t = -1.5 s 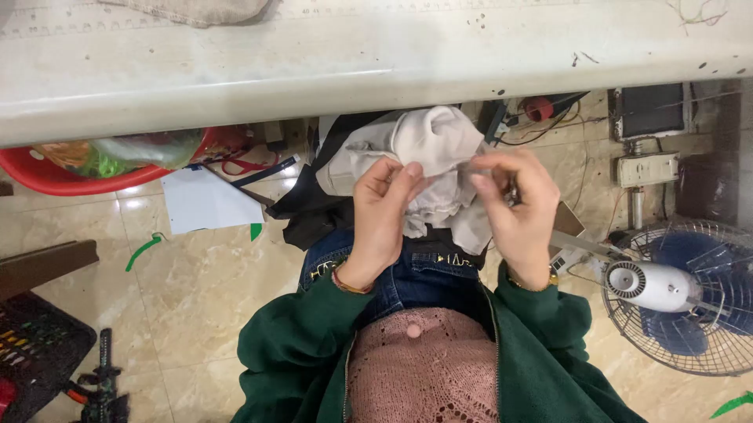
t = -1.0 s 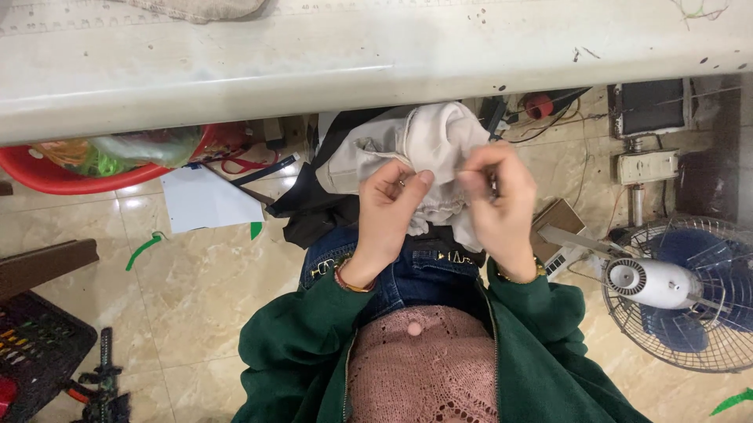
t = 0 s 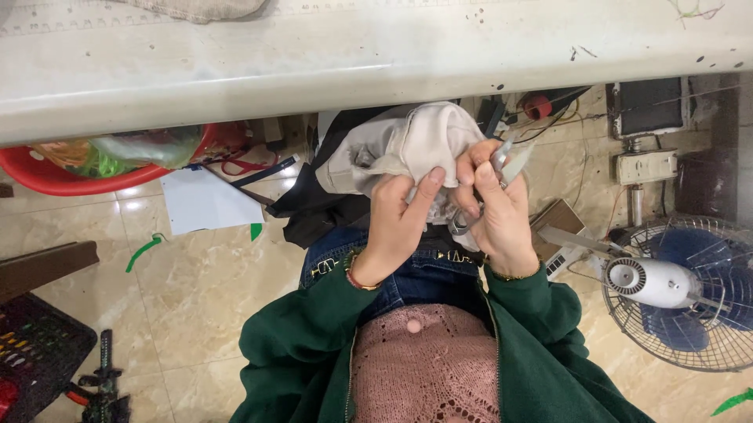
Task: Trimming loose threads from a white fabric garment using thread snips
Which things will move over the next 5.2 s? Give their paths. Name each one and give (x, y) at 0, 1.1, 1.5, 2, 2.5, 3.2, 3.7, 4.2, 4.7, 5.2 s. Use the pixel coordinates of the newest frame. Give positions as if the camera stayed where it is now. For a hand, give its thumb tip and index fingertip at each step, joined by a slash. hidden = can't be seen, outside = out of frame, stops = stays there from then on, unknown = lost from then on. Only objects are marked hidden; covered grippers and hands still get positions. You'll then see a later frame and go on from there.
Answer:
white fabric garment: (419, 155) (418, 154) (423, 153) (427, 155) (429, 155) (427, 154) (374, 180) (334, 215) (388, 180) (421, 156)
metal thread snips: (492, 179) (463, 182) (507, 177) (512, 171) (514, 172) (505, 175) (397, 213) (358, 241) (519, 133) (480, 174)
left hand: (435, 175)/(418, 215) (424, 172)/(420, 191) (418, 171)/(421, 182) (421, 170)/(420, 188) (423, 170)/(422, 186) (420, 171)/(423, 182) (359, 206)/(372, 217) (299, 253)/(312, 273) (373, 201)/(371, 188) (438, 180)/(426, 165)
right hand: (483, 159)/(478, 160) (442, 191)/(463, 176) (573, 145)/(512, 137) (538, 136)/(510, 125) (535, 135)/(512, 126) (543, 137)/(516, 163) (384, 207)/(384, 186) (336, 243)/(338, 245) (511, 112)/(496, 123) (452, 168)/(455, 160)

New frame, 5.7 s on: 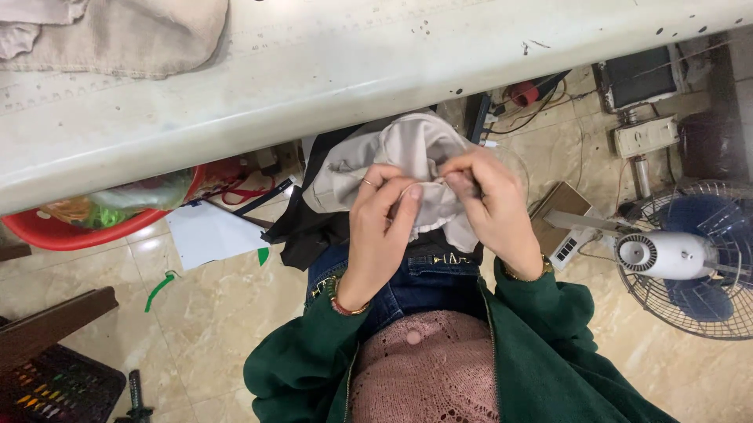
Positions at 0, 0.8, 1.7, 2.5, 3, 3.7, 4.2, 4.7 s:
metal thread snips: (471, 184) (457, 207) (477, 206) (449, 191) (450, 190) (451, 189) (465, 190) (464, 192)
left hand: (415, 186)/(427, 188) (409, 188)/(429, 185) (394, 187)/(407, 189) (387, 179)/(403, 178) (392, 180)/(408, 182) (391, 178)/(407, 182) (420, 192)/(412, 179) (417, 191)/(420, 186)
right hand: (448, 173)/(441, 170) (422, 187)/(428, 186) (455, 185)/(461, 190) (428, 199)/(447, 177) (426, 192)/(443, 181) (424, 190)/(440, 179) (433, 177)/(426, 177) (428, 186)/(434, 190)

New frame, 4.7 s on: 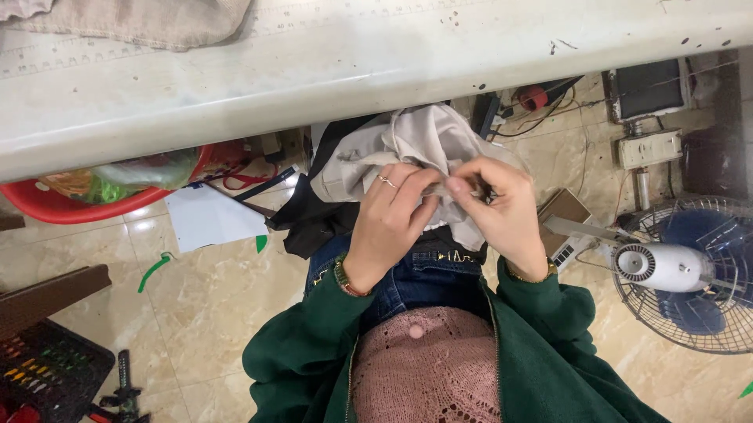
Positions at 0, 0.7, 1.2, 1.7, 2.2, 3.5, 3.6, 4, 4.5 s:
metal thread snips: (481, 188) (483, 179) (466, 195) (507, 220) (496, 217) (537, 182) (531, 186) (482, 175) (473, 176)
left hand: (435, 184)/(440, 179) (412, 175)/(405, 179) (423, 180)/(424, 151) (436, 200)/(428, 202) (446, 213)/(432, 214) (420, 182)/(421, 166) (420, 182)/(421, 166) (423, 183)/(427, 170) (425, 182)/(431, 175)
right hand: (445, 180)/(451, 185) (456, 170)/(453, 160) (435, 190)/(444, 185) (463, 205)/(470, 201) (484, 171)/(477, 185) (524, 173)/(523, 163) (502, 204)/(535, 162) (457, 192)/(465, 157) (449, 183)/(457, 166)

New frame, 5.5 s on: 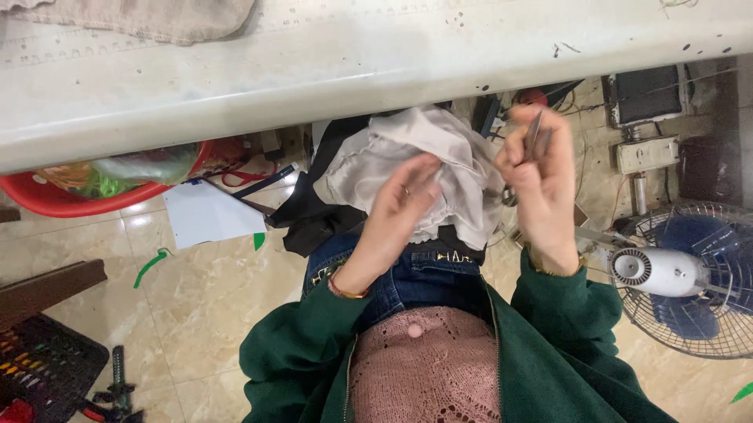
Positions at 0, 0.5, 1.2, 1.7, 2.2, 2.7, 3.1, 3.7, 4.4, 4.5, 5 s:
white fabric garment: (414, 157) (414, 157) (414, 157) (414, 157) (414, 157) (414, 157) (426, 163) (426, 171) (427, 167) stops
metal thread snips: (525, 155) (458, 197) (441, 189) (438, 189) (431, 192) (452, 195) (523, 203) (510, 192) (494, 213) (469, 202) (477, 191)
left hand: (441, 183)/(437, 156) (457, 209)/(460, 200) (441, 181)/(445, 190) (440, 180)/(451, 181) (422, 188)/(431, 187) (441, 195)/(442, 201) (447, 174)/(454, 160) (423, 175)/(426, 188) (423, 163)/(433, 167) (428, 166)/(442, 170) (431, 181)/(448, 161)
right hand: (517, 156)/(517, 113) (443, 223)/(447, 157) (426, 355)/(406, 319) (372, 373)/(353, 334) (374, 381)/(357, 340) (447, 228)/(471, 168) (544, 185)/(502, 174) (490, 183)/(481, 176) (458, 204)/(455, 187) (429, 196)/(434, 182) (440, 178)/(450, 173)

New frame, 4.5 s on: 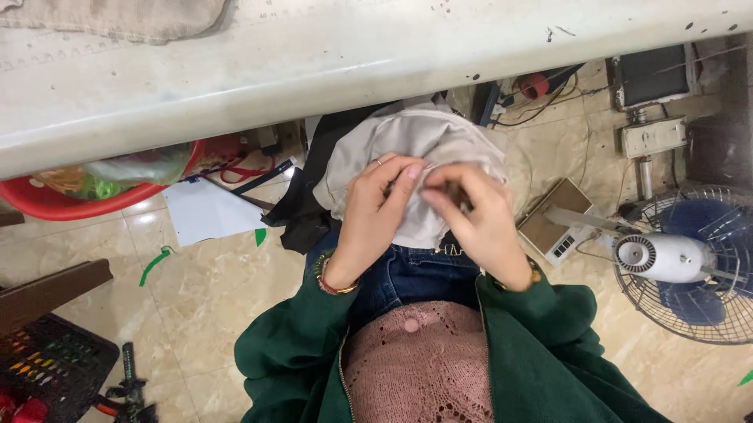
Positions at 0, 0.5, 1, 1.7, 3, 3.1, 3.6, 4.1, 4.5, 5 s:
metal thread snips: (461, 200) (470, 188) (479, 201) (471, 204) (510, 191) (521, 189) (454, 177) (457, 179) (458, 190) (455, 199)
left hand: (417, 165)/(432, 168) (421, 179)/(439, 159) (403, 160)/(410, 160) (411, 167)/(423, 163) (413, 166)/(420, 164) (413, 167)/(420, 163) (418, 168)/(427, 165) (419, 171)/(430, 166) (411, 167)/(431, 173) (423, 183)/(428, 172)
right hand: (420, 195)/(425, 180) (432, 175)/(442, 169) (453, 191)/(452, 193) (481, 183)/(455, 156) (559, 175)/(520, 166) (544, 203)/(513, 173) (434, 188)/(451, 169) (434, 183)/(446, 175) (420, 185)/(423, 169) (437, 183)/(433, 185)

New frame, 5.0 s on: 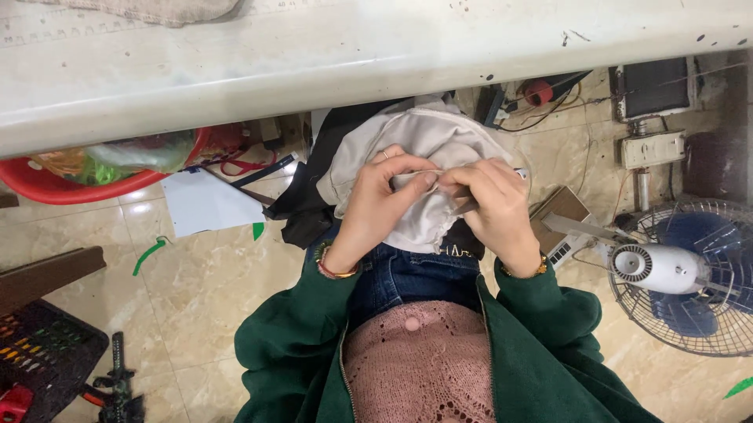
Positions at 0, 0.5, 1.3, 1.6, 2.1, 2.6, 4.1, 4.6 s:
metal thread snips: (464, 197) (481, 195) (479, 200) (484, 193) (529, 194) (516, 182) (495, 185) (481, 187)
left hand: (433, 180)/(438, 169) (411, 157)/(416, 150) (429, 174)/(433, 177) (438, 180)/(440, 188) (432, 171)/(434, 186) (435, 174)/(430, 193) (441, 180)/(440, 190) (445, 178)/(442, 189)
right hand: (446, 180)/(443, 182) (444, 185)/(461, 164) (450, 188)/(455, 183) (453, 170)/(458, 168) (513, 168)/(505, 174) (465, 196)/(520, 158) (482, 183)/(480, 169) (468, 192)/(478, 172)

